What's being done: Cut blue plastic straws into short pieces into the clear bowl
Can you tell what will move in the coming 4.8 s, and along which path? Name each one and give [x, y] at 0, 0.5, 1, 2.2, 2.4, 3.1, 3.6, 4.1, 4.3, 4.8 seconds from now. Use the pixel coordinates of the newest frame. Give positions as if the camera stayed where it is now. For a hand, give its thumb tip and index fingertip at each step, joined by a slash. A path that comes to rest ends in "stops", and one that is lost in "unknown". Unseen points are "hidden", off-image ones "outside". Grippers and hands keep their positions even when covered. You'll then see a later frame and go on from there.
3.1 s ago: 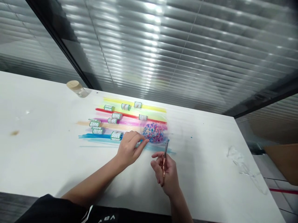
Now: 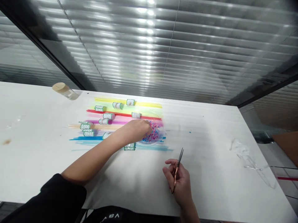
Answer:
left hand: [143, 132]/[144, 137] [145, 121]/[145, 124] [148, 123]/[148, 123] [147, 116]/[146, 120] [145, 115]/[141, 121] [141, 120]/[145, 125] [139, 122]/[141, 127] [141, 123]/[142, 127] stops

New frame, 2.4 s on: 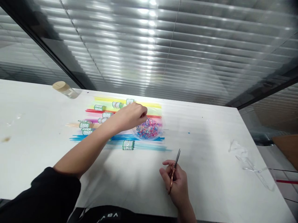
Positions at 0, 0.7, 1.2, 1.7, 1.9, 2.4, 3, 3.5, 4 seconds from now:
left hand: [144, 115]/[140, 121] [140, 120]/[144, 125] [138, 122]/[139, 127] [140, 123]/[141, 127] [139, 123]/[141, 127] [139, 124]/[142, 126] [141, 115]/[142, 119] [140, 117]/[141, 122] [140, 118]/[138, 122]

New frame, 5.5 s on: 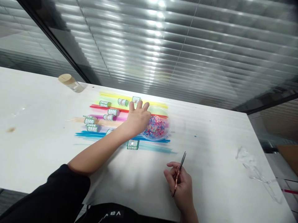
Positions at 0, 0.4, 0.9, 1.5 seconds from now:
left hand: [143, 118]/[145, 120] [143, 117]/[143, 121] [149, 115]/[146, 119] [142, 123]/[145, 123]

